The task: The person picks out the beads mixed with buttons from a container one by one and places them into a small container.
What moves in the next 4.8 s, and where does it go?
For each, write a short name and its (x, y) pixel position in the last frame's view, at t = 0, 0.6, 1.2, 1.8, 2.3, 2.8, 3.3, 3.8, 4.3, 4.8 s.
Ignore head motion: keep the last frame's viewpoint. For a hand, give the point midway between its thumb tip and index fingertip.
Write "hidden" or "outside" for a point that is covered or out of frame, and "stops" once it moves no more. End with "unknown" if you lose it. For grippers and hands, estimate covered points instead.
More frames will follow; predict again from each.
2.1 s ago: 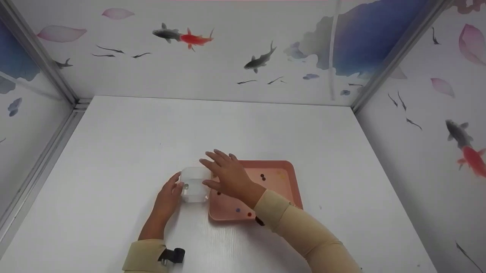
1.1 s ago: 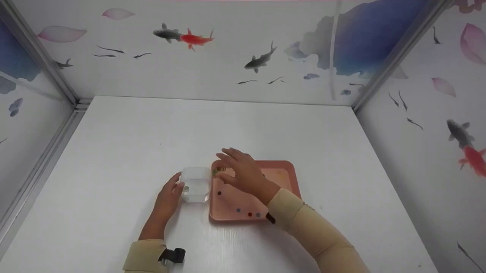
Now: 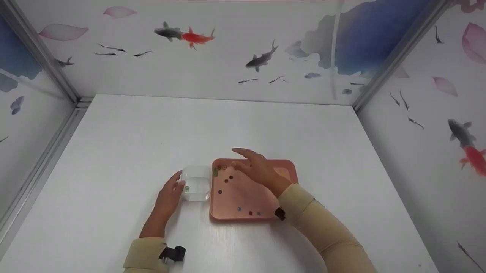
right hand: (235, 157) (240, 155) (242, 158) (244, 162) (244, 165) stops

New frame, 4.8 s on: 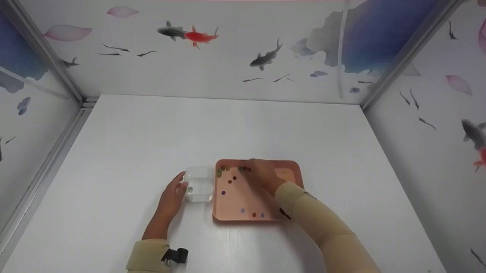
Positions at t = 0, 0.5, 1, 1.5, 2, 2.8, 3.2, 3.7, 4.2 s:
blue translucent bead: (243, 168) (243, 168) (243, 169) (243, 167) (242, 164) (238, 159) (236, 158) (229, 157) (225, 159)
right hand: (246, 166) (244, 166) (247, 168) (246, 166) (244, 162) (242, 156) (240, 155) (234, 156) (228, 158)

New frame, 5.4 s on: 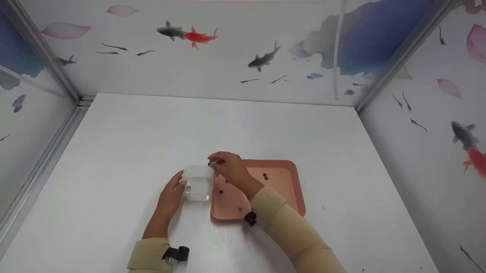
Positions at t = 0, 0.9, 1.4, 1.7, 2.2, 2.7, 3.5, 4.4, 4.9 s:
blue translucent bead: (210, 164) (200, 172) (199, 175) (199, 176) (199, 179) (197, 197) stops
right hand: (214, 163) (204, 170) (202, 174) (202, 175) (201, 177) (202, 178) (203, 176) (209, 170) (215, 166)

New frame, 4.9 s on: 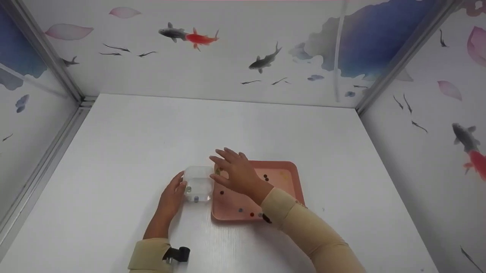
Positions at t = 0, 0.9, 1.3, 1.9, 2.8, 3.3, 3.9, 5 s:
right hand: (215, 167) (231, 162) (237, 160) (240, 160) (243, 163) (243, 166) (242, 168) (240, 168)

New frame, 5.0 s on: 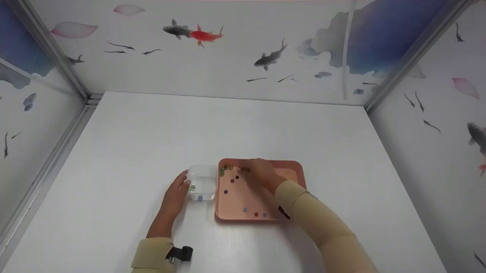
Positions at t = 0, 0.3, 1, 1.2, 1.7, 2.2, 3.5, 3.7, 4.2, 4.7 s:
green translucent bead: (242, 168) (242, 168) (241, 168) (241, 168) (242, 166) (242, 161) (243, 153) (242, 153) (239, 153) (235, 152)

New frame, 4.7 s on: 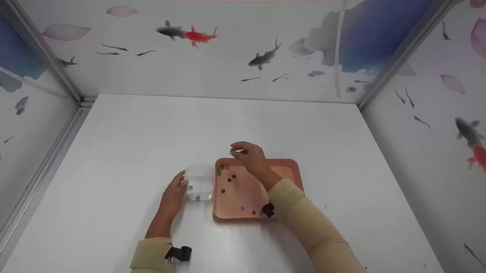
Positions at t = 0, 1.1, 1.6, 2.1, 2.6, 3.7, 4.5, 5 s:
green translucent bead: (232, 152) (216, 158) (210, 162) (205, 166) (203, 170) (199, 177) (191, 188) (191, 188)
right hand: (235, 150) (220, 156) (214, 160) (209, 165) (207, 169) (202, 176) stops

